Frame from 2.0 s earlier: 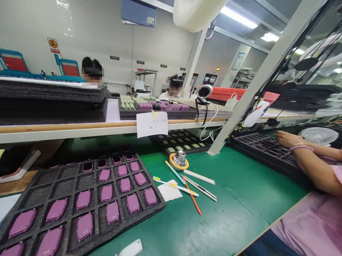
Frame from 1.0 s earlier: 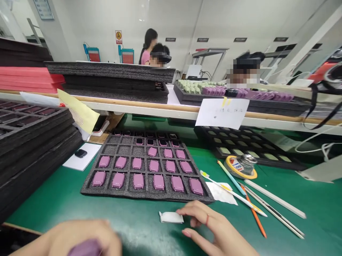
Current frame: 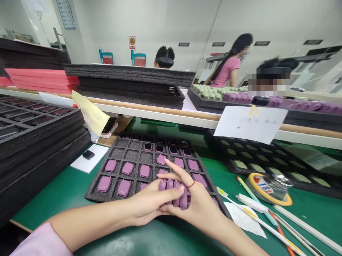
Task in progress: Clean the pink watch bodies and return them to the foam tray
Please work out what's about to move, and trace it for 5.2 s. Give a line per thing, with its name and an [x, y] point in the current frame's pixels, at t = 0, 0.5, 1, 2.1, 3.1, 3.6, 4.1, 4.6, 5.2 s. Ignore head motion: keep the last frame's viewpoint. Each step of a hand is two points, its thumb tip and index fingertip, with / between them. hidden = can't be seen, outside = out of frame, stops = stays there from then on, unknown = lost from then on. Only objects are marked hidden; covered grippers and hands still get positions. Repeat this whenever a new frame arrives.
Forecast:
stack of pink watch bodies: [174, 193] [181, 198] [184, 199] [177, 204] [177, 207] [182, 200] [184, 202] [186, 200] [179, 204]
left hand: [186, 186]/[184, 186] [182, 174]/[191, 191] [193, 209]/[195, 198] [200, 237]/[197, 201] [184, 217]/[194, 196] [185, 218]/[189, 175] [201, 232]/[199, 197] [186, 200]/[186, 190] [190, 208]/[185, 189]
right hand: [161, 205]/[164, 159] [170, 203]/[177, 158] [170, 204]/[184, 157] [166, 214]/[177, 168] [194, 172]/[167, 168] [165, 210]/[181, 156] [170, 214]/[187, 159] [173, 203]/[191, 157] [171, 207]/[187, 159]

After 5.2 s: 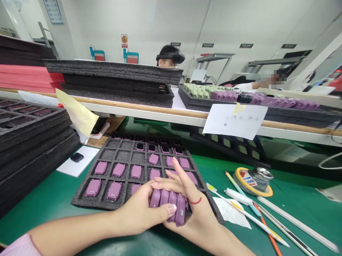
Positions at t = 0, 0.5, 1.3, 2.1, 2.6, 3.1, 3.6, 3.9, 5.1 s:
stack of pink watch bodies: [168, 204] [166, 199] [170, 210] [171, 215] [177, 218] [154, 214] [148, 216] [147, 215] [146, 213]
pink watch body: hidden hidden hidden hidden hidden [167, 215] [163, 221] stops
left hand: [180, 208]/[175, 188] [187, 223]/[175, 198] [190, 238]/[180, 200] [184, 231]/[185, 205] [181, 241]/[175, 182] [162, 206]/[174, 210] [153, 206]/[172, 214] [151, 202]/[174, 222] [154, 209]/[171, 213]
right hand: [161, 208]/[176, 158] [169, 216]/[162, 176] [199, 175]/[176, 178] [185, 201]/[161, 179] [159, 225]/[181, 172] [162, 227]/[162, 203] [168, 232]/[171, 197] [158, 238]/[161, 199] [176, 248]/[160, 233]

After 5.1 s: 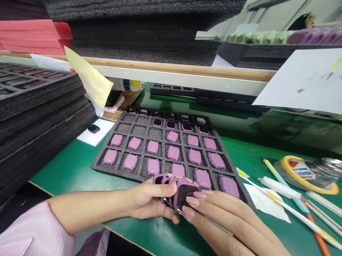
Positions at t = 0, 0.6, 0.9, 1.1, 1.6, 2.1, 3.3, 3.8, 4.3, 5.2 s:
stack of pink watch bodies: [165, 186] [164, 191] [170, 195] [172, 199] [173, 195] [173, 193] [173, 195] [172, 195] [173, 199] [167, 196]
pink watch body: [186, 196] [183, 191] [193, 186] [214, 160] [189, 163] stops
left hand: [176, 185]/[193, 190] [172, 175]/[194, 195] [180, 190]/[192, 194] [183, 193]/[192, 204] [175, 171]/[189, 197] [174, 170]/[188, 192] [175, 171]/[192, 190] [174, 171]/[188, 192] [179, 183]/[185, 192] [178, 176]/[188, 189]
right hand: [198, 225]/[182, 209] [185, 200]/[189, 172] [189, 189]/[193, 166] [204, 164]/[208, 150] [184, 204]/[189, 181] [206, 185]/[206, 191] [211, 172]/[214, 161] [204, 196]/[193, 187] [208, 190]/[198, 188] [213, 236]/[178, 216]

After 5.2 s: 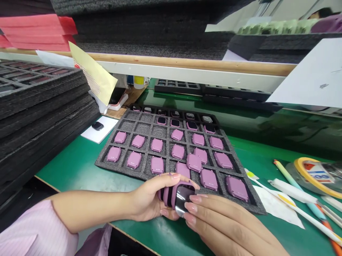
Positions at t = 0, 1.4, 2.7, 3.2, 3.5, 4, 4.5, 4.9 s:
stack of pink watch bodies: [172, 195] [174, 199] [174, 192] [175, 194] [173, 193] [169, 189] [166, 192] [173, 204]
pink watch body: [184, 197] [195, 160] [200, 158] stops
pink watch body: hidden [177, 205] [184, 192] [185, 194] [185, 195] [184, 201] [185, 197] [208, 154]
left hand: [184, 175]/[194, 189] [193, 192]/[190, 203] [178, 165]/[196, 191] [181, 167]/[201, 188] [182, 168]/[196, 189] [187, 178]/[190, 197] [184, 166]/[194, 200] [181, 168]/[184, 211]
right hand: [222, 239]/[184, 217] [193, 164]/[196, 150] [182, 203]/[186, 176] [220, 189]/[226, 178] [215, 227]/[189, 210] [178, 211]/[184, 180] [182, 204]/[185, 179] [201, 159]/[208, 147]

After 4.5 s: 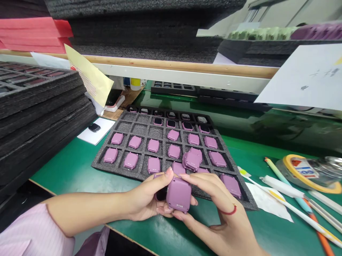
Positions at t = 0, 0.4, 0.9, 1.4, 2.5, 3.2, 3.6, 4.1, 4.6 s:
stack of pink watch bodies: [161, 191] [168, 202] [176, 194] [178, 192] [179, 193] [176, 196] [188, 184] [194, 158] [185, 157]
pink watch body: [179, 195] [202, 153] [195, 157] [195, 157] [195, 157] [195, 157] [195, 157] hidden hidden
left hand: [178, 165]/[189, 198] [176, 167]/[180, 209] [176, 166]/[190, 195] [177, 164]/[189, 191] [178, 168]/[191, 193] [174, 162]/[188, 190] [176, 165]/[185, 199] [186, 180]/[186, 208] [189, 191]/[184, 210]
right hand: [177, 202]/[179, 177] [196, 158]/[201, 147] [178, 207]/[185, 187] [199, 182]/[201, 191] [212, 228]/[188, 208] [175, 203]/[180, 181] [187, 187]/[189, 168] [186, 162]/[185, 143] [191, 167]/[180, 156]

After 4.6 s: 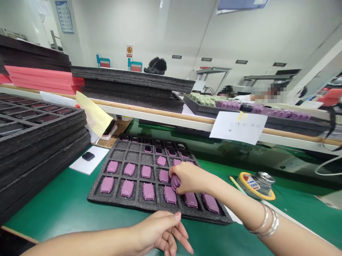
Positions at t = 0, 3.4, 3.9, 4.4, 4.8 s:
bunch of pink watch bodies: hidden [159, 149] [171, 149] [184, 151] [184, 152]
right hand: [182, 190]/[172, 181] [155, 151]/[155, 148] [168, 152]/[168, 149] [181, 153]/[181, 150] [178, 159]/[179, 147]

